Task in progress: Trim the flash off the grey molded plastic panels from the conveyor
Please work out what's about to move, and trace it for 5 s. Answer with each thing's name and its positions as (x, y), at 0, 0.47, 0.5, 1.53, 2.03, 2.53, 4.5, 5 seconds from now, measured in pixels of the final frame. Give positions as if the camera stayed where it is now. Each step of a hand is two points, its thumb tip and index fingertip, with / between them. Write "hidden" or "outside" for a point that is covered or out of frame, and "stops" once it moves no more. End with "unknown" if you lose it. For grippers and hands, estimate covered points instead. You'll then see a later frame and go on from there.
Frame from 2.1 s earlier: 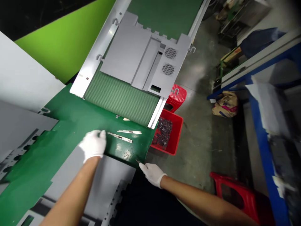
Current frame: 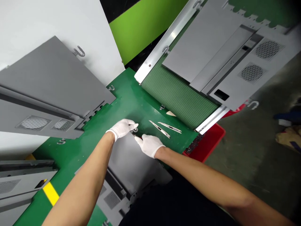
grey molded plastic panel: (126, 176) (126, 177) (125, 177) (125, 175) (125, 174) (126, 172) (113, 170) (124, 175)
black-handled cutting pliers: (136, 136) (135, 136) (135, 136) (147, 143) (153, 146) (154, 148) (165, 158) (162, 156)
left hand: (141, 126)/(136, 130) (139, 126)/(135, 130) (139, 126)/(135, 130) (142, 126)/(137, 126) (135, 120)/(136, 122) (140, 126)/(138, 128) (99, 184)/(94, 189) (163, 148)/(154, 152)

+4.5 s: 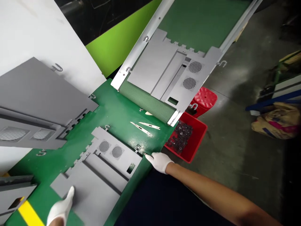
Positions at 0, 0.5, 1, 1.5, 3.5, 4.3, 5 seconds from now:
grey molded plastic panel: (96, 176) (101, 172) (101, 170) (101, 172) (96, 167) (101, 163) (98, 163)
black-handled cutting pliers: (144, 154) (142, 154) (141, 153) (142, 153) hidden (112, 133) (109, 133)
left hand: (80, 190)/(75, 198) (142, 145)/(135, 151) (141, 146)/(133, 151) (139, 149)/(138, 150) (160, 143)/(162, 136) (111, 124)/(108, 129) (110, 125)/(106, 131)
right hand: (147, 156)/(153, 162) (141, 156)/(148, 159) stops

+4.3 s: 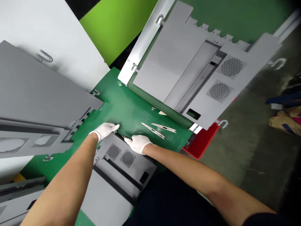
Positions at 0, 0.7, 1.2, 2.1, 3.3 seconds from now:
grey molded plastic panel: (115, 179) (111, 177) (112, 178) (112, 178) (107, 176)
left hand: (121, 126)/(117, 132) (119, 127)/(115, 133) (119, 127)/(116, 133) (118, 126)/(115, 131) (132, 125)/(131, 130)
right hand: (125, 140)/(133, 144) (115, 137)/(125, 142) (115, 137)/(125, 142) (113, 137)/(124, 139) (143, 143)/(147, 151)

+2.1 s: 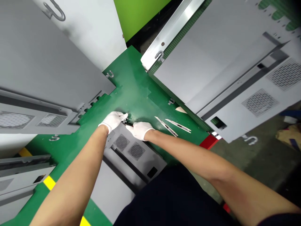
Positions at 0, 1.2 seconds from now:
left hand: (130, 116)/(126, 121) (150, 117)/(146, 123)
right hand: (125, 126)/(134, 130) (157, 139)/(158, 146)

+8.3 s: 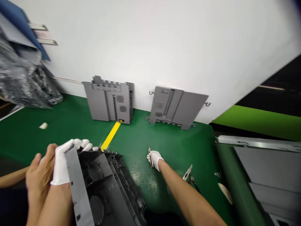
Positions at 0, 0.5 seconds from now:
grey molded plastic panel: (114, 176) (87, 201)
white utility knife: (150, 157) (120, 152)
right hand: (147, 153)/(148, 153) (159, 157)/(160, 156)

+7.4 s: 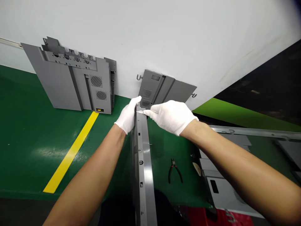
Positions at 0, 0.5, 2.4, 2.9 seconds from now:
grey molded plastic panel: (143, 166) (144, 168) (129, 147) (144, 182)
white utility knife: (147, 112) (147, 114) (255, 221) outside
left hand: (141, 97)/(141, 108) (141, 96)/(140, 107) (107, 147)/(119, 144) (99, 109)/(113, 114)
right hand: (145, 112)/(155, 117) (145, 113)/(157, 118) outside outside

